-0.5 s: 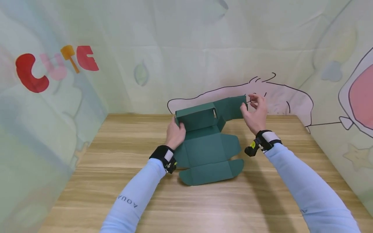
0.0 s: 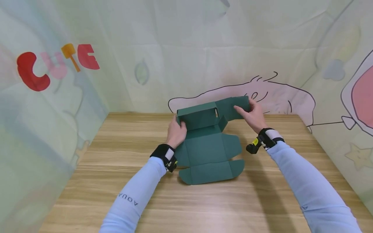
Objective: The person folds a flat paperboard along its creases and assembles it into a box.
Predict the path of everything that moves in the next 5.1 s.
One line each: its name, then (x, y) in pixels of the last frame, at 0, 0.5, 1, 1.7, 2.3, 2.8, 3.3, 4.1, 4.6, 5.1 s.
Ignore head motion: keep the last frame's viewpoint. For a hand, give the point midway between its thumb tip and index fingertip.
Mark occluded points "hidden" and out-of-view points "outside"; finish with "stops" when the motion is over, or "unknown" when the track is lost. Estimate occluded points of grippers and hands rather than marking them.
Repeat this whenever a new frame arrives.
right hand: (240, 105) (238, 110) (235, 115) (231, 121) (225, 125) (220, 121) (220, 118) (217, 114) (217, 116) (221, 114)

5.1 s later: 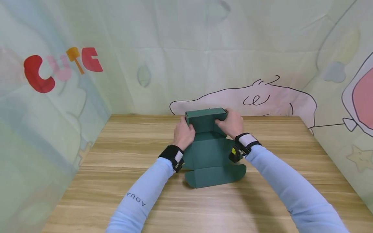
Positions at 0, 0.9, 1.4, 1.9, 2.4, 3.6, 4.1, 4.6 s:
right hand: (223, 116) (226, 115) (225, 117) (224, 119) (226, 120) (226, 121) stops

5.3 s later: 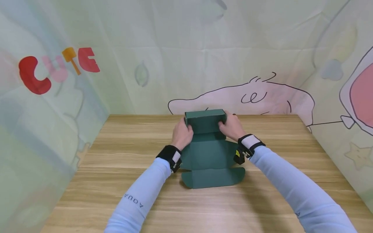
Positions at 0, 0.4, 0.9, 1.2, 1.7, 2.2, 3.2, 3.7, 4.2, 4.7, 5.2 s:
dark green paperboard box: (207, 142) (205, 142) (200, 142) (197, 142) (192, 144) (190, 144) (183, 122) (182, 122) (185, 118) (188, 115) (197, 119)
left hand: (193, 122) (191, 120) (191, 117) (193, 114) (197, 114) (198, 114) (213, 135) (208, 144) (203, 144) (197, 143) (193, 145)
right hand: (224, 118) (221, 116) (220, 107) (212, 107) (203, 120) (205, 123) (217, 116) (215, 117) (217, 117) (222, 112) (220, 123)

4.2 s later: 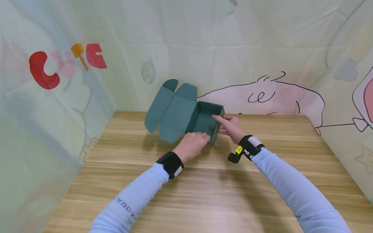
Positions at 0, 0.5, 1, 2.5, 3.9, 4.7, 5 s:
dark green paperboard box: (191, 116) (194, 114) (203, 118) (208, 123) (209, 132) stops
left hand: (209, 143) (202, 142) (199, 144) (193, 128) (195, 137) (193, 133) (186, 122)
right hand: (223, 116) (229, 112) (226, 122) (227, 133) (229, 143) (230, 137) (239, 125)

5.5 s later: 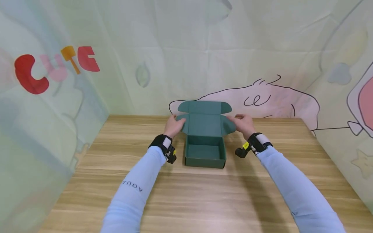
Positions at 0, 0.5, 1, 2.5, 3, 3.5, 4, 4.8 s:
right hand: (236, 116) (231, 121) (230, 120) (227, 118) (226, 120) (229, 120) (230, 122) (229, 130)

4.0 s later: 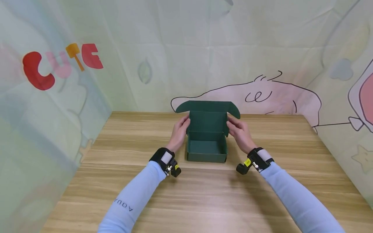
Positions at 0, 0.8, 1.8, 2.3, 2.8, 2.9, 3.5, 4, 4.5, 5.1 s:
dark green paperboard box: (207, 132) (207, 136) (207, 143) stops
left hand: (193, 117) (195, 124) (196, 133) (195, 135) (194, 138) (194, 139) (187, 138) (188, 121) (195, 130) (198, 135)
right hand: (231, 118) (230, 126) (228, 135) (228, 138) (230, 141) (231, 142) (239, 139) (236, 121) (228, 128) (226, 132)

